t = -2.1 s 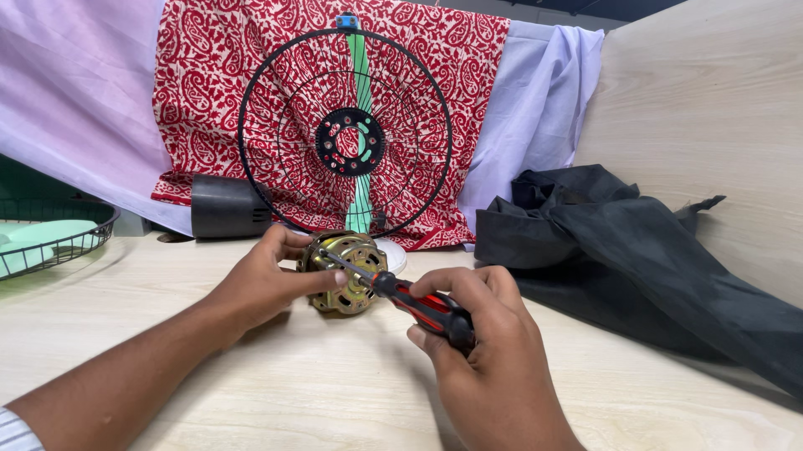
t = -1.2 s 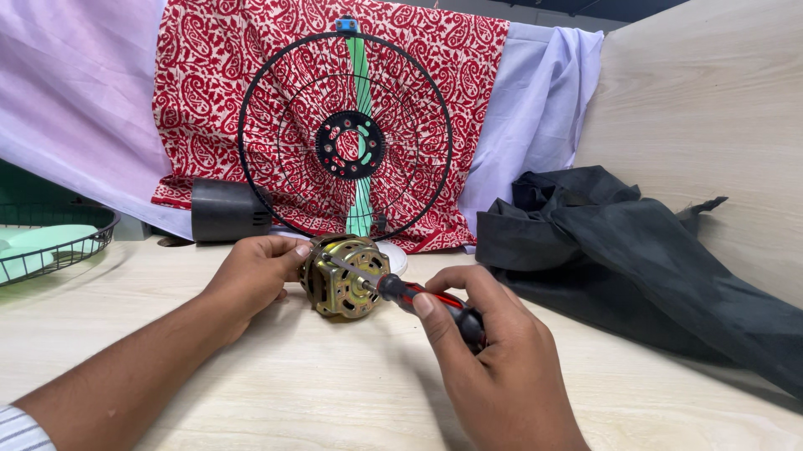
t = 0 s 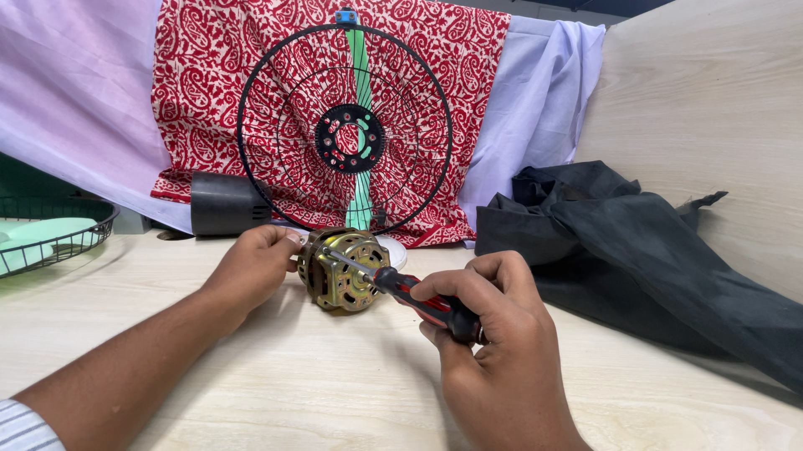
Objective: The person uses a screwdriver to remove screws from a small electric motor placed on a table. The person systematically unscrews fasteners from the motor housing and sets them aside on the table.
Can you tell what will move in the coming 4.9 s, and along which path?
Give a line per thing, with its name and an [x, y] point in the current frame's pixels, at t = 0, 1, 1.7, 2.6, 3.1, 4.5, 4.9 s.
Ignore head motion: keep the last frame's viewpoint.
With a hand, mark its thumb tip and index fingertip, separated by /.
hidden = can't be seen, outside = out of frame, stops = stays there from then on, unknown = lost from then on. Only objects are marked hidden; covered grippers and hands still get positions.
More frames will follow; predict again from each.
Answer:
red and black screwdriver: [404, 288] [403, 287] [425, 268] stops
left hand: [295, 241]/[303, 253] [295, 240]/[292, 242] [334, 253]/[317, 247] [334, 256]/[333, 236] [330, 257]/[336, 246] [285, 297]/[276, 286] [260, 308]/[257, 292]
right hand: [432, 329]/[424, 292] [427, 327]/[426, 290] [445, 310]/[462, 286] [442, 309]/[460, 277] [442, 310]/[459, 283] [443, 307]/[460, 277] [439, 301]/[458, 277]

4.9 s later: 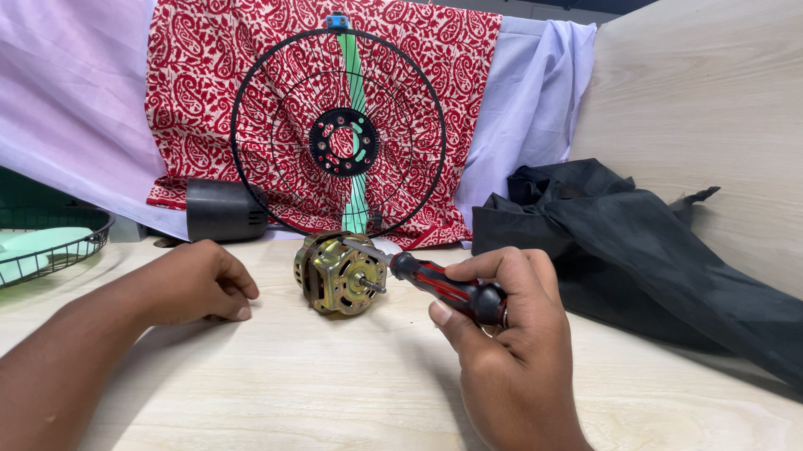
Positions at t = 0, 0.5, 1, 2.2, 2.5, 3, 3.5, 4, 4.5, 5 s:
red and black screwdriver: [418, 272] [429, 259] [419, 244] [420, 271] [409, 286] [419, 275] [447, 241] [457, 268] [453, 273] [449, 278]
brass-colored electric motor: [339, 273] [339, 273] [337, 272] [347, 277] [348, 276] [355, 286] [350, 284] [348, 273] stops
left hand: [254, 316]/[251, 300] [223, 275]/[223, 273] [308, 240]/[324, 239] [353, 262]/[319, 244] [356, 258]/[312, 229] [369, 309]/[341, 250] [361, 310]/[319, 254] [342, 269]/[322, 239] [322, 251]/[327, 243] [327, 256]/[330, 250]
right hand: [431, 304]/[450, 280] [445, 294]/[467, 269] [476, 238]/[483, 223] [386, 266]/[386, 287] [381, 261]/[380, 290] [383, 313]/[385, 283] [439, 247]/[434, 258] [464, 287]/[456, 259] [459, 288]/[449, 269] [452, 290]/[445, 274]

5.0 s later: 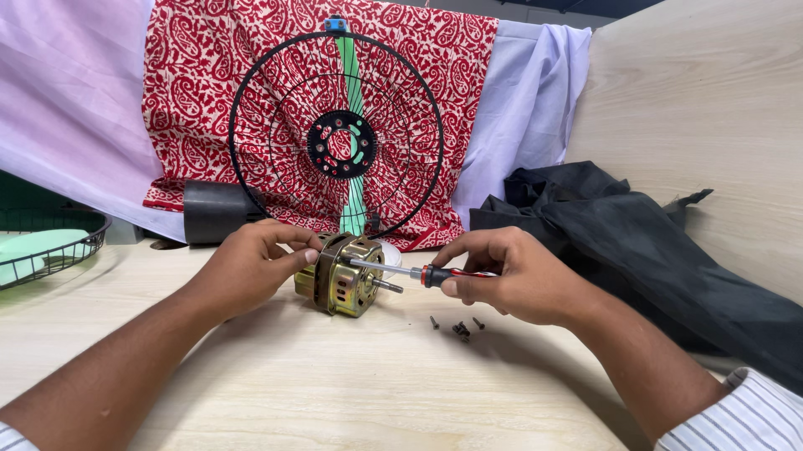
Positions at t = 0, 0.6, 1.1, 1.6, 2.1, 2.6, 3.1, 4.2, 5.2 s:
red and black screwdriver: [440, 277] [438, 284] [438, 277] [437, 282] [433, 280] [418, 301] [422, 295] [416, 296] [416, 288]
right hand: [444, 288]/[436, 272] [444, 314]/[422, 269] [443, 294]/[436, 275] [444, 284]/[443, 297] [433, 291]/[434, 274] [447, 340]/[413, 296] [439, 312]/[431, 284] [444, 331]/[427, 290] [447, 321]/[437, 283]

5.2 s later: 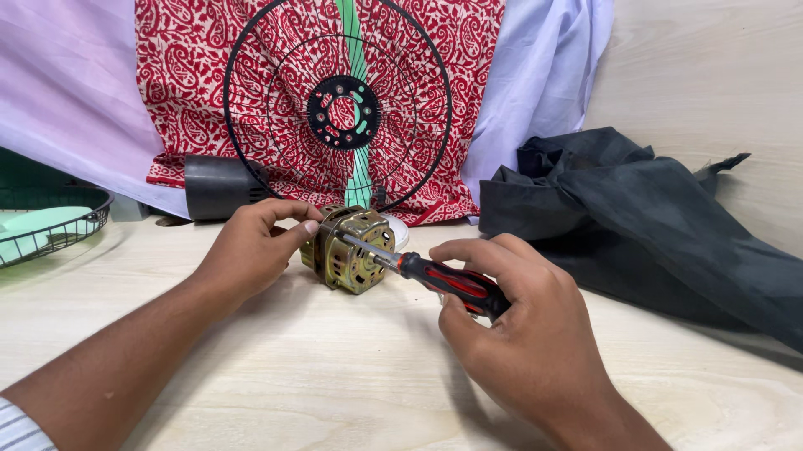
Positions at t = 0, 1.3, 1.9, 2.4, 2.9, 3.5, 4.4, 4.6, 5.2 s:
red and black screwdriver: [422, 269] [424, 290] [428, 312] [441, 322] [430, 309] [431, 319] [428, 328] [426, 319] [425, 334]
brass-colored electric motor: [348, 249] [345, 253] [338, 259] [333, 262] [328, 256] [344, 259] [338, 264] [339, 261] [331, 263]
long silver bolt: [340, 234] [337, 235] [326, 253] [330, 266] [323, 257] [331, 248] [323, 260] [323, 251] [315, 267]
left hand: [315, 231]/[320, 224] [305, 241]/[307, 232] [294, 248]/[299, 243] [294, 260]/[302, 252] [286, 254]/[295, 244] [300, 250]/[305, 244] [294, 247]/[295, 248] [292, 247]/[294, 247] [289, 255]/[298, 241]
right hand: [456, 307]/[445, 264] [443, 319]/[439, 278] [460, 310]/[459, 303] [473, 318]/[468, 307] [463, 311]/[457, 294] [441, 339]/[458, 317] [453, 335]/[461, 320] [443, 332]/[452, 312] [454, 334]/[453, 319]

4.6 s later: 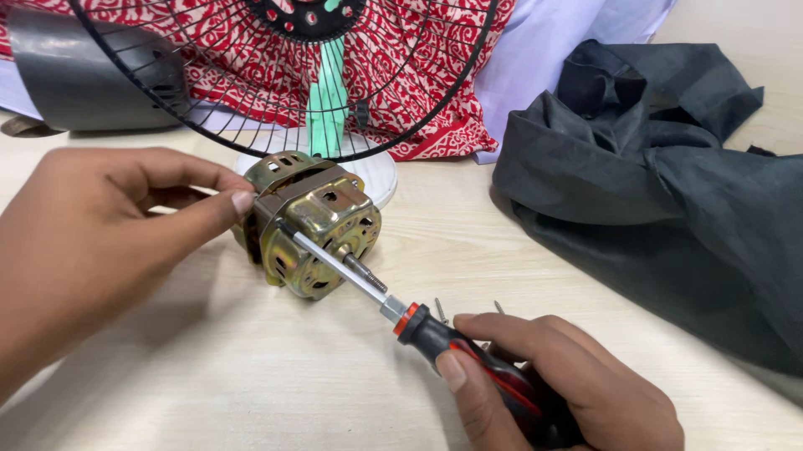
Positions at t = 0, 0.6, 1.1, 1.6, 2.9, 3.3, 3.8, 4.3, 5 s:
red and black screwdriver: [430, 336] [424, 348] [424, 355] [437, 343] [431, 366] [420, 356] [397, 333] [351, 339] [425, 318]
brass-colored electric motor: [309, 224] [297, 235] [294, 237] [298, 226] [299, 234] [301, 235] [292, 229] [274, 230] [296, 218]
long silver bolt: [284, 224] [273, 239] [268, 243] [282, 232] [270, 248] [271, 240] [267, 221] [255, 222] [269, 216]
left hand: [236, 205]/[240, 199] [230, 223]/[244, 197] [223, 219]/[241, 201] [228, 220]/[238, 194] [224, 216]/[238, 202] [224, 221]/[235, 197] [218, 211]/[227, 186] [191, 212]/[203, 191] [225, 194]/[231, 178]
right hand: [453, 361]/[467, 329] [464, 354]/[464, 331] [458, 374]/[459, 336] [491, 375]/[481, 339] [464, 391]/[472, 349] [474, 390]/[451, 334] [420, 369]/[433, 321] [395, 390]/[392, 338] [475, 386]/[464, 329]

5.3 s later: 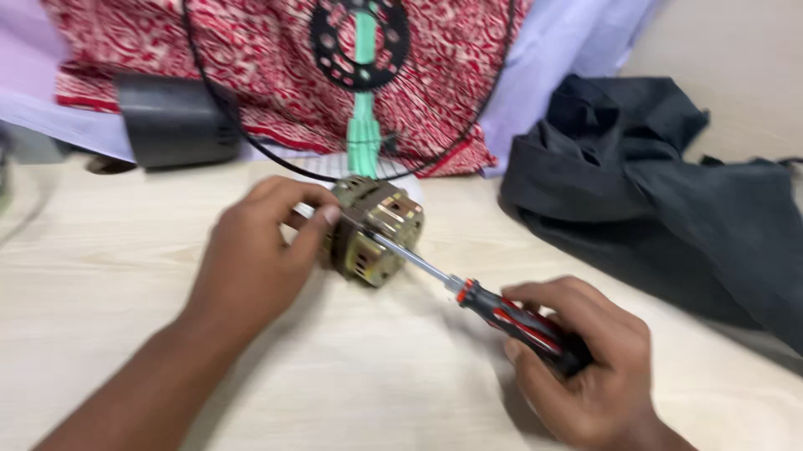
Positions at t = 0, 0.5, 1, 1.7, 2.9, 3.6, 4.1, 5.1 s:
red and black screwdriver: [483, 302] [474, 313] [463, 315] [459, 343] [477, 344] [473, 330] [469, 347] [463, 339]
brass-colored electric motor: [369, 229] [363, 240] [354, 243] [355, 243] [354, 246] [354, 238] stops
long silver bolt: [366, 231] [359, 234] [345, 239] [329, 256] [334, 260] [332, 247] [326, 258] [328, 253]
left hand: [330, 216]/[326, 204] [316, 226]/[314, 218] [308, 231]/[306, 227] [302, 239]/[302, 228] [305, 237]/[306, 218] [298, 226]/[304, 213] stops
right hand: [517, 345]/[511, 298] [520, 363]/[506, 311] [498, 329]/[496, 319] [485, 366]/[487, 313] [519, 367]/[499, 331] [498, 363]/[508, 322] [493, 383]/[480, 334] [457, 357]/[461, 305]

